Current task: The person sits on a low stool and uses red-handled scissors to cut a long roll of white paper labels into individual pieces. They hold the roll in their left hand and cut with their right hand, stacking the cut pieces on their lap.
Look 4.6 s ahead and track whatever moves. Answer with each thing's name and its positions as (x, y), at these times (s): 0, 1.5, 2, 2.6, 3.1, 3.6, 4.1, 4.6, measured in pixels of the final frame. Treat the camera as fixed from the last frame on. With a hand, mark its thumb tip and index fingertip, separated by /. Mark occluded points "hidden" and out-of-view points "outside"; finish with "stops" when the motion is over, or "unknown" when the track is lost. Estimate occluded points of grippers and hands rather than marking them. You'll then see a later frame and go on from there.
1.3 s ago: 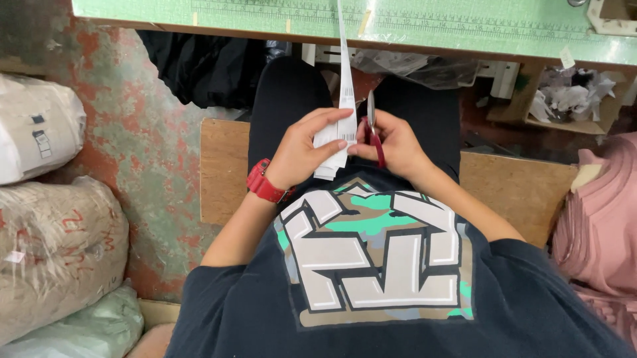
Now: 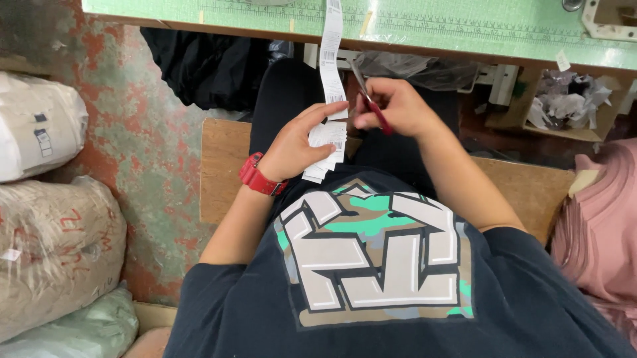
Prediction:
red-handled scissors: (370, 100) (376, 124) (377, 87) (376, 144) (394, 139) (380, 132) (408, 93) (457, 74)
long white label strip: (330, 60) (342, 75) (342, 59) (358, 87) (354, 83) (354, 80) (356, 48) (343, 34)
stack of cut white labels: (324, 151) (320, 145) (326, 141) (337, 149) (325, 150) (326, 148) (359, 112) (434, 59)
left hand: (333, 147)/(347, 103) (334, 139)/(345, 102) (337, 139)/(345, 100) (349, 144)/(360, 115) (338, 145)/(353, 103) (338, 145)/(355, 103) (371, 103)/(364, 67) (350, 87)/(343, 57)
right hand: (351, 128)/(356, 108) (368, 145)/(371, 125) (353, 113)/(361, 95) (353, 157)/(361, 143) (387, 158)/(392, 142) (375, 152)/(383, 136) (365, 119)/(382, 102) (456, 66)/(453, 66)

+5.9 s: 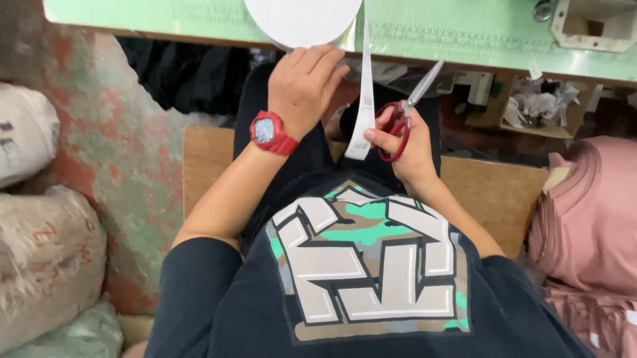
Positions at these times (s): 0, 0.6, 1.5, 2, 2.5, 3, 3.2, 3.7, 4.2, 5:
red-handled scissors: (405, 111) (395, 147) (365, 152) (369, 164) (371, 168) (366, 164) (373, 159) (372, 148) (366, 155) (366, 169)
long white label strip: (366, 89) (337, 67) (375, 52) (316, 88) (332, 104) (332, 104) (330, 98) (344, 103) (332, 103) (347, 112)
white label roll: (303, 16) outside outside hidden hidden hidden hidden hidden hidden hidden
stack of cut white labels: hidden hidden hidden hidden hidden (316, 174) (321, 173) (333, 157) (332, 167) (320, 177)
left hand: (346, 62)/(341, 54) outside (346, 151)/(356, 128) (320, 144)/(324, 110) (319, 162)/(338, 131) (319, 164)/(339, 134) (322, 164)/(340, 133) (332, 145)/(340, 108) (340, 151)/(343, 119) (325, 167)/(344, 132)
right hand: (365, 132)/(385, 122) (367, 178)/(377, 162) (344, 165)/(352, 150) (364, 190)/(360, 166) (369, 186)/(365, 173) (365, 183)/(364, 170) (366, 182)/(362, 165) (344, 166)/(358, 154) (343, 172)/(350, 157) (364, 190)/(369, 171)

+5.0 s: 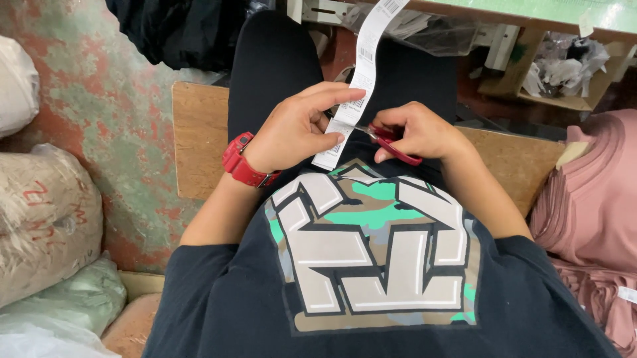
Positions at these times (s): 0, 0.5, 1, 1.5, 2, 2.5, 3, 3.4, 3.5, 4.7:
red-handled scissors: (378, 138) (411, 81) (391, 108) (390, 135) (375, 131) (412, 73) (376, 110) (380, 125) (373, 121) (363, 38)
long white label strip: (365, 70) (375, 53) (362, 64) (355, 71) (368, 65) (372, 56) (360, 66) (319, 66) (316, 67) (319, 37)
stack of cut white labels: (329, 147) (344, 143) (344, 128) (320, 139) (329, 141) (337, 128) (339, 121) (306, 133) (303, 134) (302, 111)
left hand: (335, 135)/(359, 94) (349, 135)/(373, 94) (349, 110)/(362, 75) (332, 119)/(349, 76) (337, 129)/(357, 86) (345, 117)/(361, 76) (355, 105)/(357, 73) (318, 115)/(330, 70) (313, 116)/(326, 70) (303, 100)/(316, 46)
right hand: (375, 162)/(381, 140) (369, 103)/(391, 90) (357, 125)/(371, 111) (379, 161)/(385, 137) (368, 155)/(377, 136) (368, 101)/(387, 87) (348, 128)/(363, 115) (369, 148)/(370, 129) (368, 146)/(366, 128) (325, 78)/(345, 58)

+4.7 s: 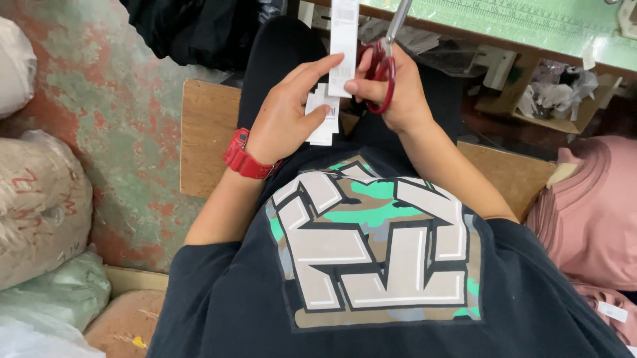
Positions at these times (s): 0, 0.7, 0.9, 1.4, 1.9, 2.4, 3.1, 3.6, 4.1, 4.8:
red-handled scissors: (385, 52) (372, 125) (388, 123) (372, 112) (377, 63) (381, 113) (374, 116) (376, 99) (383, 111) (382, 126)
long white label strip: (343, 48) (346, 80) (332, 79) (341, 62) (343, 56) (354, 75) (343, 63) (339, 57) (354, 77) (347, 75)
stack of cut white labels: (321, 117) (330, 138) (316, 136) (317, 134) (322, 132) (338, 141) (320, 136) (320, 134) (333, 136) (319, 140)
left hand: (324, 107)/(342, 57) (343, 124)/(353, 98) (325, 119)/(337, 72) (326, 122)/(345, 75) (328, 122)/(347, 79) (344, 118)/(359, 91) (329, 124)/(347, 81) (328, 123)/(346, 80) (342, 121)/(357, 89) (332, 127)/(346, 83)
right hand: (345, 87)/(365, 69) (354, 143)/(362, 125) (381, 150)/(384, 129) (369, 136)/(369, 114) (347, 95)/(362, 74) (350, 139)/(362, 122) (370, 146)/(373, 117) (369, 126)/(380, 106) (353, 138)/(364, 118) (375, 152)/(378, 128)

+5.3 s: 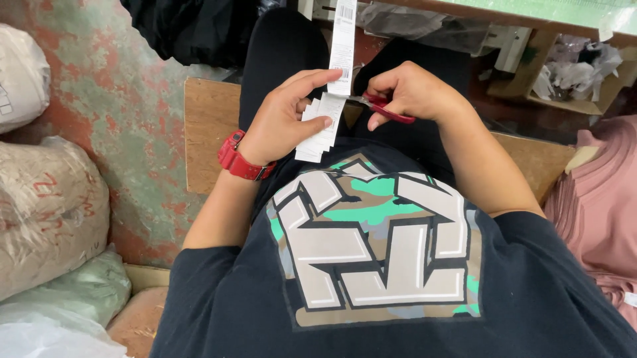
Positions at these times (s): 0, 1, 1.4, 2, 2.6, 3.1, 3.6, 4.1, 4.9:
red-handled scissors: (375, 103) (382, 112) (374, 108) (373, 78) (378, 135) (368, 125) (386, 123) (375, 118) (380, 66)
long white label strip: (342, 48) (337, 64) (337, 61) (338, 46) (337, 72) (327, 70) (323, 69) (335, 70) (331, 52)
stack of cut white labels: (318, 130) (316, 134) (312, 134) (319, 129) (321, 124) (325, 141) (319, 141) (313, 146) (321, 135)
left hand: (328, 121)/(341, 75) (327, 118)/(338, 75) (321, 121)/(338, 76) (326, 122)/(343, 76) (325, 113)/(337, 62) (339, 124)/(350, 104) (336, 128)/(338, 72) (326, 135)/(343, 89) (332, 131)/(345, 85)
right hand: (368, 130)/(382, 109) (366, 135)/(374, 118) (368, 135)/(367, 108) (363, 110)/(362, 96) (352, 151)/(364, 141) (342, 143)/(350, 128) (374, 148)/(380, 122) (370, 146)/(371, 118) (344, 97)/(360, 84)

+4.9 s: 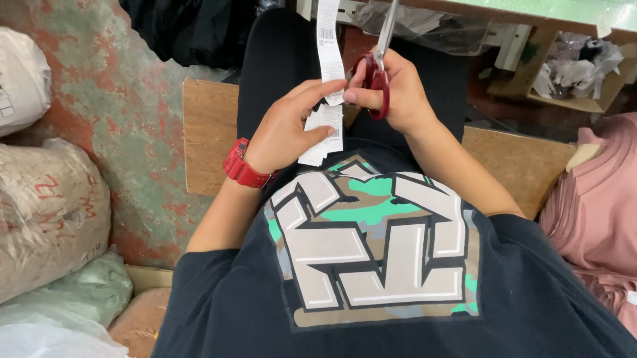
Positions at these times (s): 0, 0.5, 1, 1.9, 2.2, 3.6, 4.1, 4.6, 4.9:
red-handled scissors: (378, 65) (374, 110) (376, 100) (366, 108) (370, 82) (368, 98) (372, 97) (376, 70) (370, 125)
long white label strip: (329, 52) (339, 60) (326, 61) (332, 54) (330, 52) (323, 61) (323, 44) (338, 56) (343, 66)
stack of cut white labels: (320, 135) (323, 124) (311, 125) (311, 134) (313, 132) (305, 131) (308, 128) (316, 125) (323, 135)
left hand: (331, 131)/(344, 84) (330, 105)/(338, 78) (327, 109)/(329, 70) (321, 129)/(332, 81) (324, 128)/(335, 80) (319, 119)/(328, 70) (320, 122)/(330, 74) (330, 114)/(330, 71) (339, 122)/(347, 87)
right hand: (343, 97)/(359, 84) (341, 122)/(354, 109) (360, 131)/(365, 102) (364, 134)/(365, 112) (367, 117)/(363, 101) (365, 123)/(367, 102) (368, 123)/(373, 107) (345, 102)/(362, 86) (345, 137)/(356, 122)

